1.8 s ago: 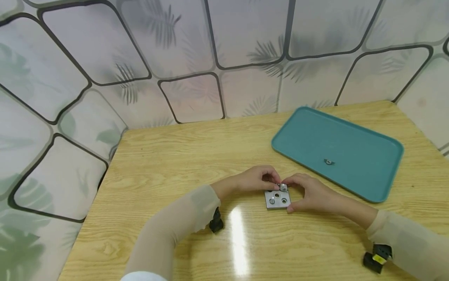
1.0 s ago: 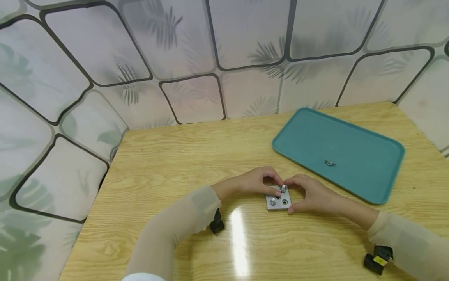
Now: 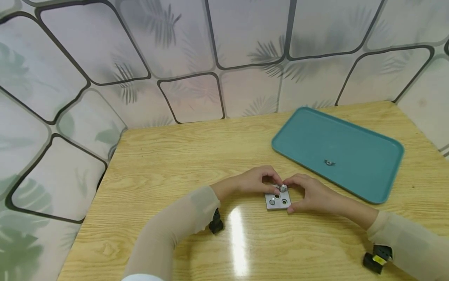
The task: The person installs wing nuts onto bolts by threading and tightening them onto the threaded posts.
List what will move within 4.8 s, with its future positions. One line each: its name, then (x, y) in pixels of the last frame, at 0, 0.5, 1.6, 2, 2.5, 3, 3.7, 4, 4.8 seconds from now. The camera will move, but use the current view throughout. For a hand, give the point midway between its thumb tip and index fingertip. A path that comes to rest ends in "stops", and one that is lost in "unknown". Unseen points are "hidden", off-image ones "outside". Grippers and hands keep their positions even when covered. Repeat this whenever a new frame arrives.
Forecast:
left hand: (280, 188) (280, 185) (281, 189) (276, 190) (270, 197) stops
right hand: (284, 196) (284, 197) (284, 196) (284, 197) (284, 197) (284, 197) (296, 178) (308, 168) (326, 157)

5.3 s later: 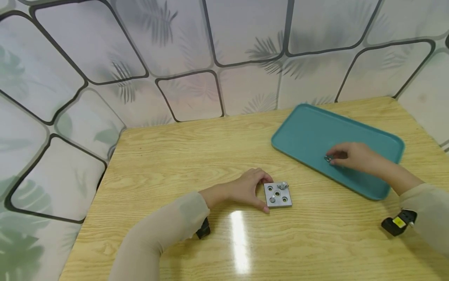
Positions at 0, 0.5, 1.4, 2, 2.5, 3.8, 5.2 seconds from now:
silver wing nut: (328, 159) (328, 160) (328, 162) (328, 161) (324, 164) (290, 193) (272, 196)
right hand: (328, 159) (327, 159) (329, 163) (329, 162) (326, 164) (293, 194) (275, 198)

